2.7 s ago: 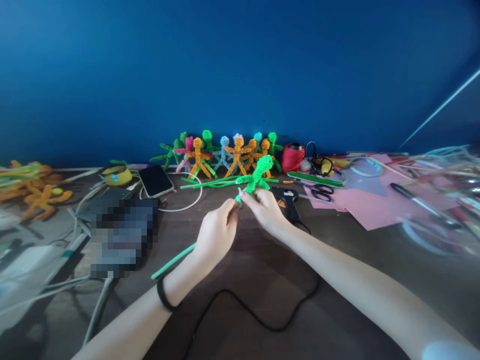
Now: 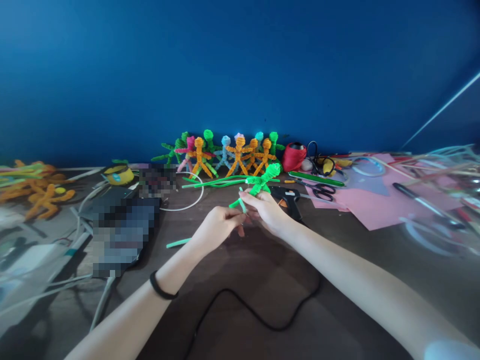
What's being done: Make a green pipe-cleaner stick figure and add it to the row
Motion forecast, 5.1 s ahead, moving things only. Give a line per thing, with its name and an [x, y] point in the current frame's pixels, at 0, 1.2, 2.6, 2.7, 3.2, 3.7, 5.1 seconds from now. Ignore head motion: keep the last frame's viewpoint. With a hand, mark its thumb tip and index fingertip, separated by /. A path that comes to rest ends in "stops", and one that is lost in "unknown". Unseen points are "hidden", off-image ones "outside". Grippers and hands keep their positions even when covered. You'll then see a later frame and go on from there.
left hand: [246, 216]/[246, 234] [236, 214]/[236, 231] [237, 212]/[237, 229] [239, 214]/[240, 231] [238, 214]/[239, 225] [226, 204]/[224, 218] [231, 210]/[228, 223]

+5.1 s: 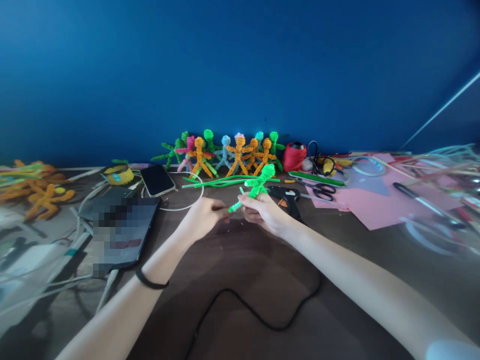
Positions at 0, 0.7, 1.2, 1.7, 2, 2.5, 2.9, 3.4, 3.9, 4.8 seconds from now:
green pipe-cleaner stick figure: [258, 186] [262, 186] [267, 183] [261, 185] [258, 186] [258, 187] [265, 185] [265, 185] [258, 187] [260, 188]
left hand: [231, 210]/[228, 223] [237, 205]/[237, 221] [244, 212]/[248, 224] [234, 211]/[235, 221] [227, 207]/[230, 213] [231, 204]/[229, 215] [243, 210]/[244, 230] [244, 214]/[244, 231] [232, 210]/[232, 218] [237, 207]/[238, 214]
right hand: [237, 198]/[249, 205] [243, 194]/[245, 205] [245, 187]/[255, 200] [240, 194]/[251, 203] [238, 199]/[246, 208] [239, 199]/[246, 210] [244, 192]/[252, 207] [242, 193]/[252, 205] [236, 200]/[246, 210] [243, 198]/[246, 207]

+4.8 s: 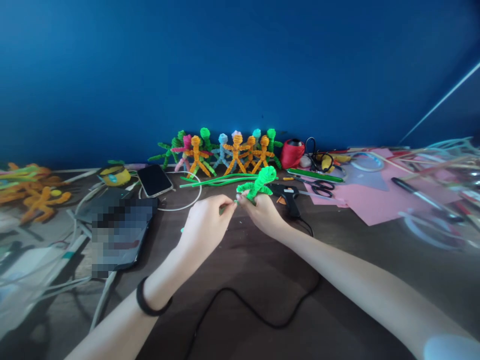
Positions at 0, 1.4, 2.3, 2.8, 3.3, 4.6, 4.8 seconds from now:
left hand: [234, 205]/[234, 212] [244, 209]/[248, 215] [225, 201]/[229, 206] [229, 202]/[230, 209] [239, 205]/[237, 202] [234, 205]/[229, 193] [229, 199]/[234, 195]
right hand: [239, 196]/[243, 205] [242, 189]/[250, 204] [231, 201]/[244, 212] [237, 198]/[244, 208] [241, 191]/[249, 204] [233, 203]/[237, 202] [232, 206]/[237, 205]

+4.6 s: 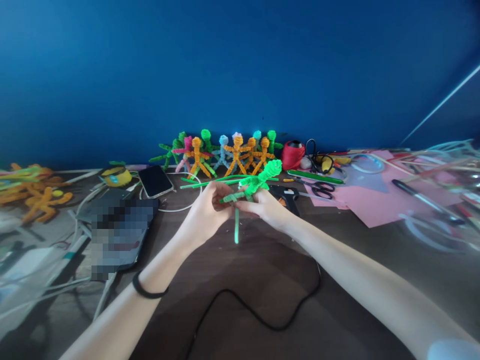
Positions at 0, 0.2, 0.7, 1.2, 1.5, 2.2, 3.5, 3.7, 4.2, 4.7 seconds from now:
left hand: [235, 207]/[229, 195] [230, 200]/[235, 197] [235, 203]/[231, 201] [233, 200]/[233, 202] [235, 201]/[232, 202] [238, 203]/[224, 202] [236, 208]/[236, 210] [236, 207]/[238, 208] [234, 207]/[236, 207] [230, 201]/[231, 204]
right hand: [234, 205]/[237, 204] [233, 208]/[237, 206] [234, 205]/[234, 204] [236, 204]/[229, 204] [238, 204]/[230, 199] [242, 202]/[227, 194] [242, 204]/[232, 199] stops

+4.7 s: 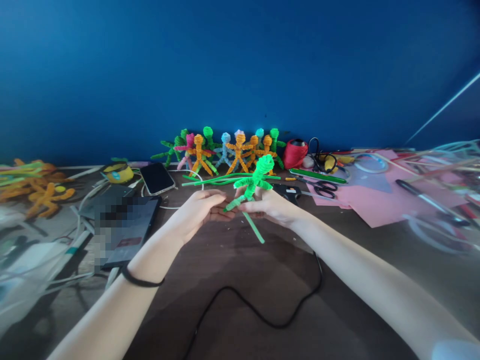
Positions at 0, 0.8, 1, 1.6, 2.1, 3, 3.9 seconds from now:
left hand: [231, 198]/[233, 201] [238, 203]/[232, 209] [237, 202]/[231, 209] [237, 204]/[229, 210] [236, 205]/[235, 206] [240, 209]/[239, 212] [236, 202]/[237, 208]
right hand: [238, 209]/[237, 197] [239, 211]/[237, 197] [238, 211]/[237, 200] [239, 208]/[231, 195] [241, 203]/[230, 188] [240, 199]/[236, 200] [238, 214]/[233, 199]

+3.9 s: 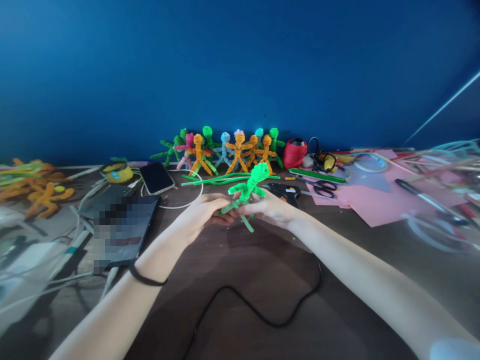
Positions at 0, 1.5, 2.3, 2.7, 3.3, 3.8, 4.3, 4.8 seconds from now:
green pipe-cleaner stick figure: [249, 189] [244, 184] [241, 181] [241, 182] [242, 187] [248, 194] stops
left hand: [236, 201]/[237, 208] [236, 204]/[234, 206] [237, 201]/[223, 201] [236, 203]/[224, 204] [233, 205]/[232, 204] [240, 207]/[236, 203] [242, 209]/[240, 209] [239, 208]/[236, 207]
right hand: [238, 213]/[234, 198] [239, 213]/[230, 197] [237, 210]/[232, 199] [238, 207]/[231, 193] [239, 197]/[237, 190] [241, 191]/[240, 193] [240, 188]/[241, 196] [237, 194]/[239, 195]

